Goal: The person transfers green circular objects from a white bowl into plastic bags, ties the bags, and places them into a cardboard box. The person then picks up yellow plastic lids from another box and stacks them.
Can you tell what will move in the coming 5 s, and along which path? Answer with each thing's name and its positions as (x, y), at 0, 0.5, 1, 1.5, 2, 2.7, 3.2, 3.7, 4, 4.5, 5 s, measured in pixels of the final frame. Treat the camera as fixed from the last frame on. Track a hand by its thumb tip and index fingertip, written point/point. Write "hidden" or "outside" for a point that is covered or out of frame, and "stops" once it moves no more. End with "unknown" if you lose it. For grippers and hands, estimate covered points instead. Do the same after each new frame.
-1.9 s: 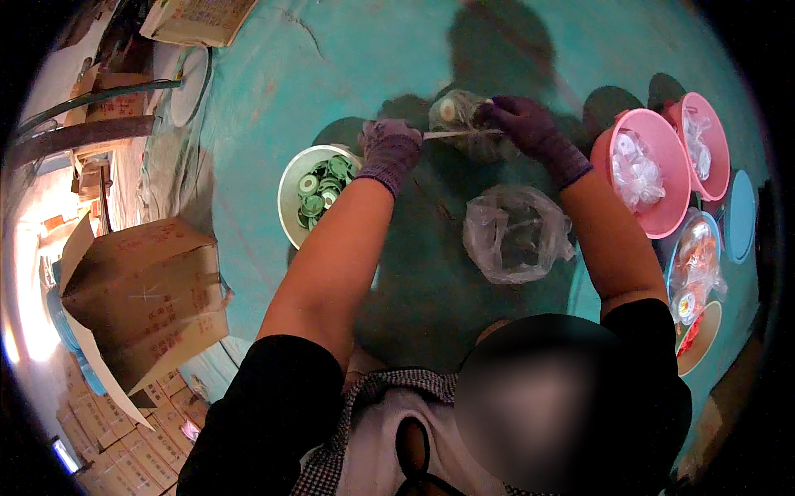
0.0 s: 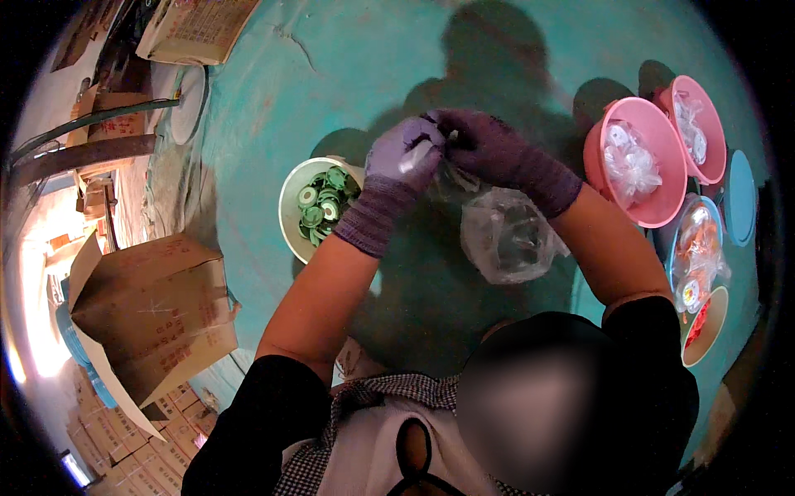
knotted clear bag of green lids: (452, 171) (452, 175) (445, 147) (436, 154) (410, 104) stops
open clear plastic bag: (511, 237) (511, 237) (511, 237) (511, 237) (517, 234) (468, 208) (457, 212) (474, 201) stops
handful of green round lids: hidden hidden hidden hidden hidden hidden hidden (320, 204) (374, 227) (448, 217) (452, 210)
left hand: (437, 151)/(437, 143) (435, 135)/(432, 125) (429, 148)/(434, 140) (405, 137)/(408, 129) (502, 246)/(514, 222) (449, 242)/(448, 214) (339, 211)/(330, 183) (329, 212)/(329, 199) (377, 237)/(374, 205) (447, 242)/(434, 189) (424, 239)/(423, 214)
right hand: (444, 149)/(429, 119) (450, 135)/(439, 117) (453, 139)/(449, 125) (469, 117)/(465, 98) (529, 221)/(526, 206) (502, 201)/(493, 175) (487, 191)/(477, 167) (474, 216)/(463, 189) (423, 228)/(403, 180) (465, 217)/(438, 181) (470, 200)/(442, 183)

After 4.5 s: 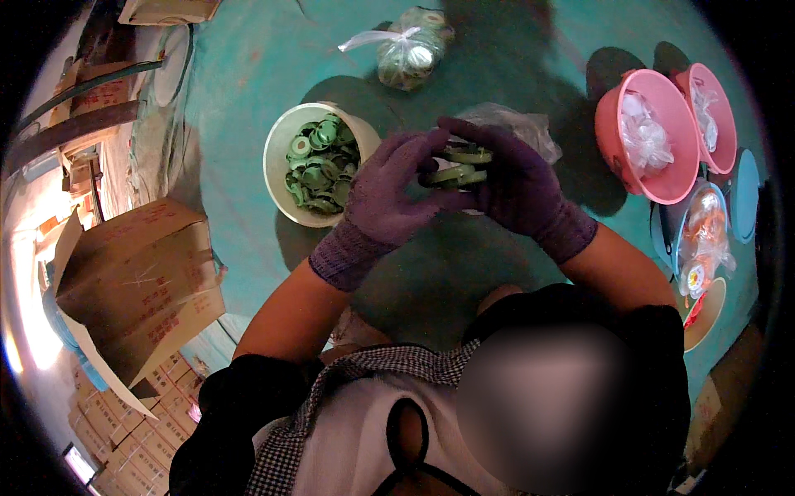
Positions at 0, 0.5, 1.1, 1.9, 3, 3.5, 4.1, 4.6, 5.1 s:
handful of green round lids: (457, 166) (460, 159) (488, 147) hidden (489, 157) (489, 157) hidden hidden hidden
handful of green round lids: hidden hidden hidden hidden hidden (339, 183) (420, 161) (434, 172) (485, 162)
left hand: (454, 194)/(442, 134) (427, 190)/(428, 162) (352, 174)/(347, 158) (314, 183)/(328, 169) (368, 171)/(366, 148) (331, 191)/(328, 164) (413, 177)/(411, 155) (434, 174)/(443, 166) (487, 168)/(477, 159)
right hand: (478, 166)/(445, 127) (482, 149)/(449, 130) (491, 164)/(478, 140) (484, 170)/(473, 141) (539, 120)/(530, 101) (515, 133)/(505, 115) (434, 185)/(412, 123) (498, 148)/(487, 135) (533, 136)/(550, 96)

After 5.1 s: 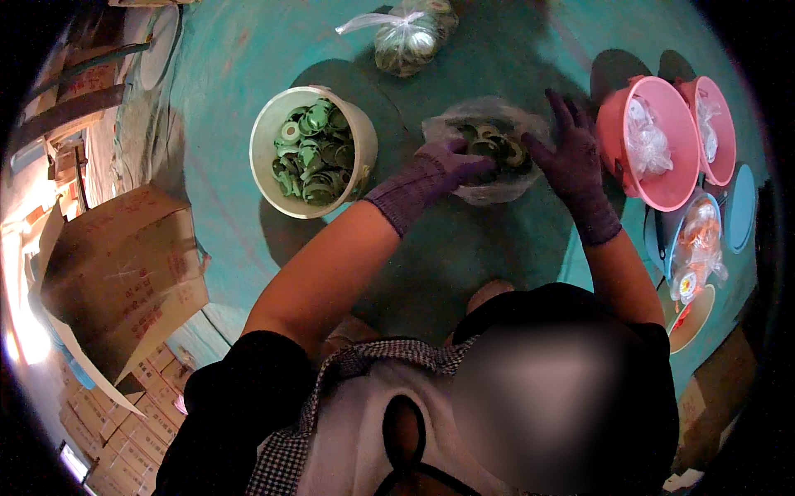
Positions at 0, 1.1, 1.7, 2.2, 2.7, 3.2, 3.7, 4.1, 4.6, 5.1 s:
handful of green round lids: hidden (319, 179) (385, 171) (411, 183) (401, 179) (416, 184) (402, 177) (387, 199) (458, 188) (466, 187)
left hand: (485, 163)/(473, 153) (320, 191)/(315, 158) (383, 208)/(372, 138) (396, 207)/(410, 149) (385, 191)/(406, 138) (405, 196)/(422, 143) (407, 178)/(418, 143) (394, 201)/(405, 175) (414, 195)/(403, 151) (281, 184)/(281, 168)
right hand: (535, 133)/(554, 94) (505, 135)/(509, 98) (416, 210)/(388, 128) (450, 172)/(435, 152) (509, 163)/(496, 144) (498, 163)/(490, 123) (474, 179)/(457, 144) (509, 158)/(508, 117) (456, 192)/(436, 173) (468, 187)/(447, 176)

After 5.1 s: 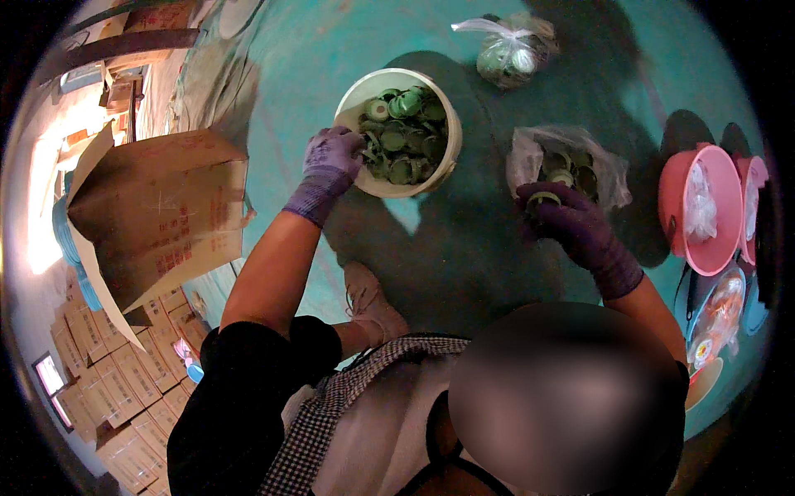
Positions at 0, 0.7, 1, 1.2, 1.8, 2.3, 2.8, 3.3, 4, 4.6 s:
left hand: (357, 158)/(360, 143) (511, 195)/(517, 168) (379, 144)/(376, 112) (390, 143)/(391, 116) (448, 181)/(449, 151) (527, 210)/(525, 171) (453, 162)/(453, 120) (396, 113)/(396, 100) (401, 117)/(399, 96) (445, 150)/(443, 129)
right hand: (546, 205)/(526, 190) (606, 178)/(600, 151) (578, 187)/(570, 161) (568, 192)/(561, 168) (530, 206)/(515, 166) (573, 180)/(577, 150) (592, 193)/(595, 171) (578, 193)/(583, 166) (557, 202)/(559, 177) (594, 176)/(614, 139)

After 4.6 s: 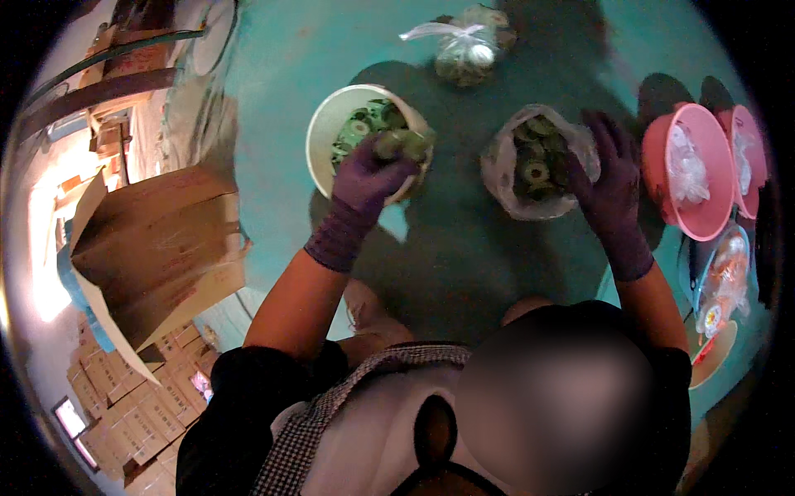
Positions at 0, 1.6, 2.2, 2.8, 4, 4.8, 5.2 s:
open clear plastic bag: (538, 162) (538, 167) (544, 169) (541, 168) (541, 169) (548, 168) (553, 172)
handful of green round lids: hidden (378, 144) (549, 178) hidden hidden hidden hidden
handful of green round lids: hidden hidden hidden hidden (406, 147) (490, 172) (505, 165)
left hand: (414, 160)/(412, 139) (368, 147)/(374, 135) (537, 186)/(537, 166) (415, 157)/(414, 130) (395, 163)/(420, 125) (484, 175)/(496, 139) (479, 154)/(521, 151)
right hand: (570, 161)/(586, 120) (593, 161)/(592, 140) (604, 164)/(596, 140) (607, 159)/(602, 139) (604, 160)/(596, 139) (609, 157)/(614, 131) (582, 188)/(600, 132)

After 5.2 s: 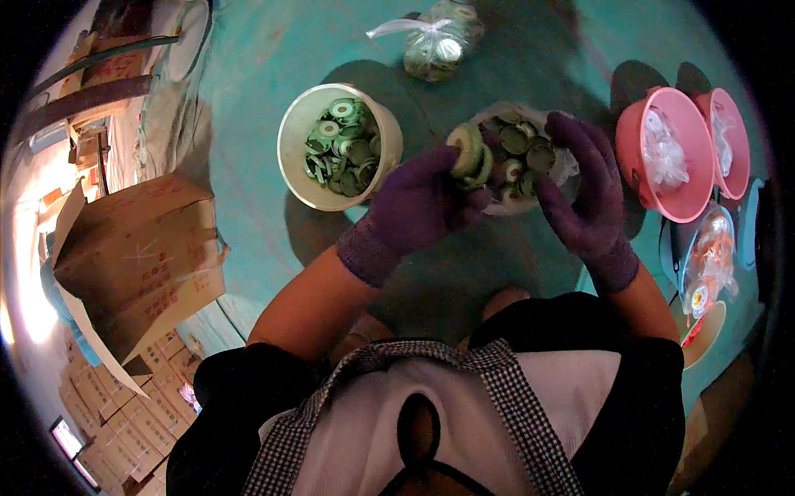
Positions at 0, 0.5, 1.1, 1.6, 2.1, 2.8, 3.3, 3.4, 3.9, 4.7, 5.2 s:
open clear plastic bag: (519, 159) (513, 157) (506, 159) (499, 162) (509, 157) stops
left hand: (442, 145)/(486, 141) (460, 207)/(445, 158) (361, 176)/(362, 160) (375, 170)/(374, 166) (343, 141)/(346, 130) (483, 172)/(480, 144) (355, 154)/(348, 125) (357, 149)/(350, 123) (359, 162)/(359, 136) (349, 138)/(341, 115) (342, 133)/(337, 124)
right hand: (550, 173)/(566, 115) (568, 152)/(575, 124) (561, 147)/(562, 120) (551, 146)/(548, 120) (561, 144)/(559, 118) (570, 150)/(567, 125) (563, 148)/(561, 119) (563, 150)/(561, 121) (567, 152)/(566, 123) (566, 151)/(562, 124) (563, 155)/(562, 129)

